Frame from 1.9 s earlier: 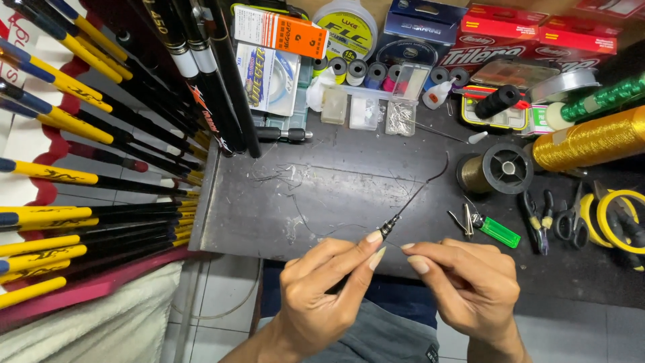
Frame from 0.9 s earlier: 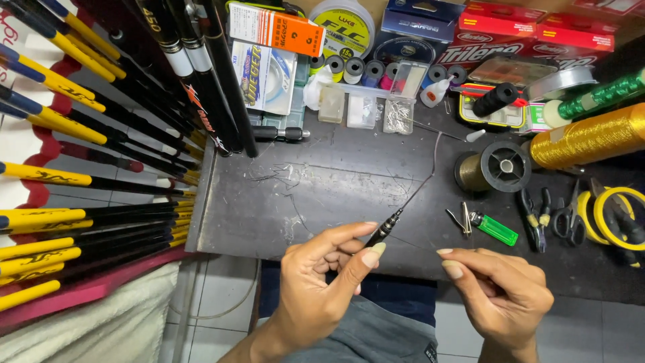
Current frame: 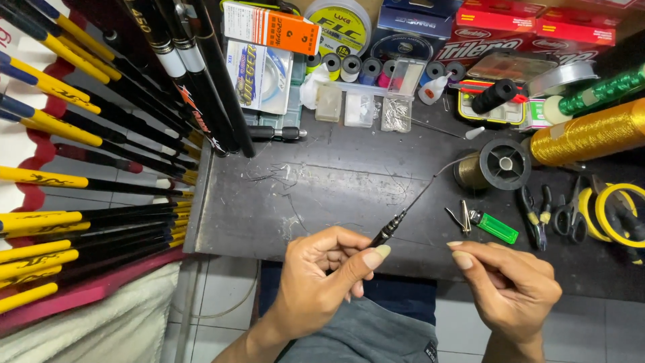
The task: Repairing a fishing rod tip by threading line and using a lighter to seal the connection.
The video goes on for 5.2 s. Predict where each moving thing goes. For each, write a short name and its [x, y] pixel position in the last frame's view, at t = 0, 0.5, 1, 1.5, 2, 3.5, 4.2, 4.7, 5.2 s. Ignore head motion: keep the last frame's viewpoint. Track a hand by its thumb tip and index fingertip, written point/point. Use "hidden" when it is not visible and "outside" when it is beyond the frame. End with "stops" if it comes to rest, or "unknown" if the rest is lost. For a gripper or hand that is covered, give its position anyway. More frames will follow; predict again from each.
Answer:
black telescopic fishing rod tip: [391, 227] [393, 230] [390, 232] [389, 231] [387, 230] [401, 238] [401, 230] [394, 221] [370, 214]
thin dark thread: [419, 242] [420, 244] [418, 244] [420, 246] [420, 246] [420, 248] [415, 244] [407, 240] [401, 235]
left hand: [380, 256]/[376, 256] [388, 266]/[375, 262] [375, 260]/[382, 266] [381, 266]/[370, 261] [384, 268]/[371, 255] [392, 269]/[385, 270] [389, 257]/[383, 235] [380, 249]/[382, 232] [358, 242]/[359, 224]
right hand: [457, 250]/[456, 244] [456, 252]/[453, 247] [453, 253]/[451, 248] [460, 254]/[458, 248] [465, 256]/[463, 251] [449, 256]/[447, 251] [445, 252]/[443, 248] [434, 250]/[432, 244] [417, 251]/[400, 232]

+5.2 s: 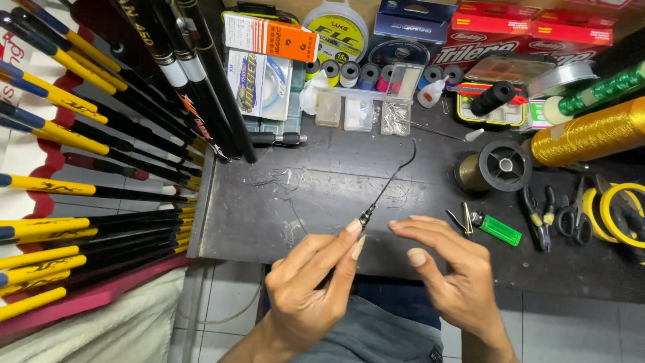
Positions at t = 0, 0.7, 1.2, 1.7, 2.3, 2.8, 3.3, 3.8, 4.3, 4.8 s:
black telescopic fishing rod tip: [366, 216] [383, 221] [386, 221] [390, 222] [393, 231] [397, 228] [399, 228] [402, 226] [398, 225] [394, 225]
thin dark thread: [398, 236] [388, 228] [409, 219] [415, 218] [420, 217] [424, 216] [424, 216] [426, 216] [423, 215] hidden
left hand: [355, 244]/[355, 226] [370, 248]/[370, 231] [371, 247]/[373, 232] [376, 252]/[376, 231] [393, 271]/[378, 243] [384, 256]/[394, 249] [385, 253]/[395, 252] [395, 254]/[400, 240] [413, 254]/[404, 236] [413, 238]/[409, 244]
right hand: [414, 253]/[397, 233] [406, 226]/[397, 226] [425, 236]/[417, 203] [434, 244]/[430, 192] [440, 242]/[437, 185] [439, 239]/[438, 186] [444, 236]/[442, 183] [443, 238]/[442, 185] [440, 235]/[438, 186] [440, 237]/[440, 191]

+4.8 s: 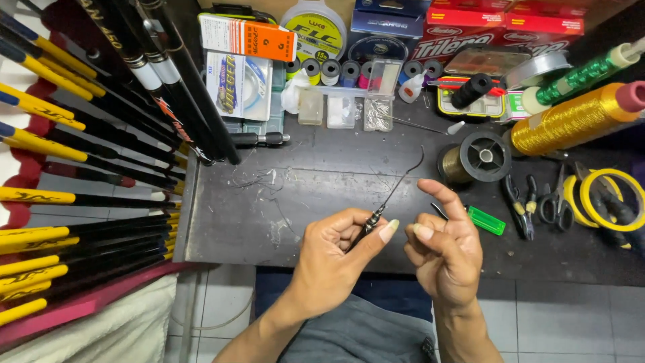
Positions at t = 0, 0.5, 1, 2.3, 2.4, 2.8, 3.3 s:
black telescopic fishing rod tip: [374, 218] [358, 214] [367, 215] [374, 220] stops
silver nail clipper: [442, 205] [450, 208] [444, 203] [406, 238] [406, 239] [404, 242] [414, 242]
left hand: [392, 230]/[389, 236] [377, 223]/[374, 232] [385, 226]/[378, 239] [381, 228]/[382, 232] [381, 229]/[382, 233] [381, 230]/[383, 230] [385, 226]/[382, 232]
right hand: [421, 228]/[421, 183] [457, 217]/[460, 206] [453, 213]/[448, 214] [403, 259]/[441, 237] [402, 262]/[440, 238] [401, 263]/[437, 245] [410, 261]/[446, 245]

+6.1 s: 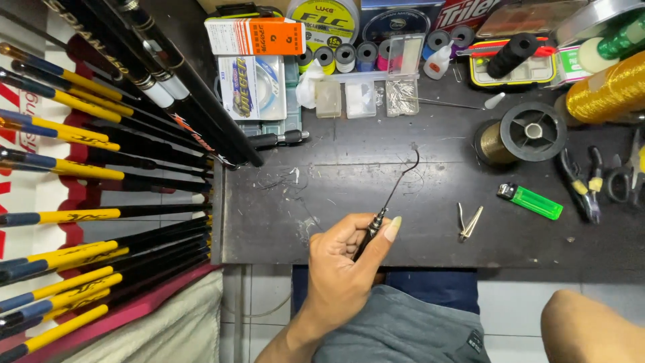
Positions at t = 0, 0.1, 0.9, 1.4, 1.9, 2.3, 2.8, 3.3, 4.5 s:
black telescopic fishing rod tip: [376, 223] [377, 223] [378, 223] [387, 226] [391, 221] [391, 222] [392, 223] [390, 218] [357, 205]
left hand: [394, 228]/[394, 227] [395, 228]/[393, 229] [396, 230]/[395, 233] [405, 234]/[403, 243] [409, 229]/[413, 235] [409, 229]/[405, 241] [411, 251]/[390, 233] [388, 238]/[372, 220] [355, 223]/[346, 215]

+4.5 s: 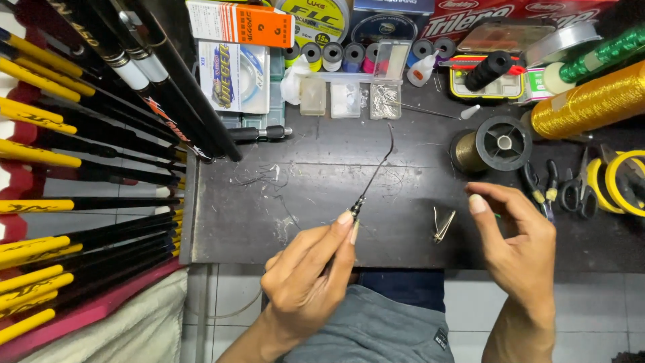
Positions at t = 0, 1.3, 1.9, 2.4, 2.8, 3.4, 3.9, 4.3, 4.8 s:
black telescopic fishing rod tip: [356, 209] [360, 215] [372, 214] [379, 219] [378, 222] [377, 226] [382, 228] stops
thin dark thread: hidden hidden [395, 237] [414, 233] [416, 235] [417, 237] stops
left hand: [352, 227]/[346, 218] [357, 232]/[351, 224] [367, 233]/[362, 224] [370, 249]/[370, 219] [380, 252]/[361, 246] [381, 262]/[361, 251] [381, 262]/[364, 257] [383, 266]/[369, 256] [384, 266]/[368, 256]
right hand: [476, 200]/[470, 189] [420, 240]/[400, 220] [428, 246]/[422, 250] [460, 239]/[455, 239] [468, 238]/[460, 239] [472, 240]/[467, 241] stops

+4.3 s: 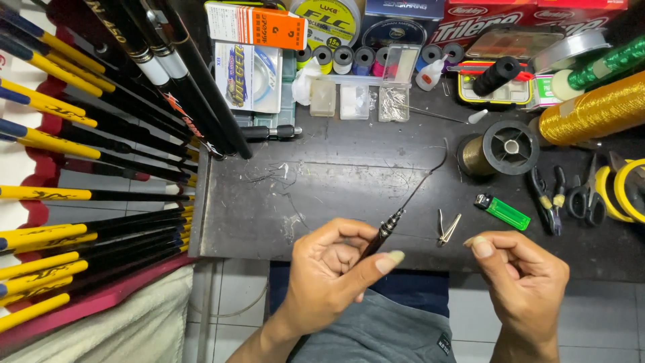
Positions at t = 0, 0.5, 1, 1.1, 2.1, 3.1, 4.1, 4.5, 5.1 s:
black telescopic fishing rod tip: [390, 224] [392, 225] [393, 228] [395, 231] [406, 238] [410, 242] [407, 242] [409, 239] [418, 249]
left hand: [389, 259]/[376, 250] [390, 259]/[375, 249] [393, 260]/[377, 255] [390, 257]/[383, 259] [402, 266]/[392, 265] [397, 267]/[403, 238] [403, 268]/[400, 264] [405, 264]/[395, 235] [404, 273]/[406, 250]
right hand: [478, 243]/[470, 243] [478, 241]/[471, 240] [470, 244]/[466, 243] [469, 245]/[465, 244] [461, 247]/[454, 251] [455, 249]/[450, 254] [452, 249]/[447, 253] [451, 246]/[447, 252] [452, 240]/[444, 250]

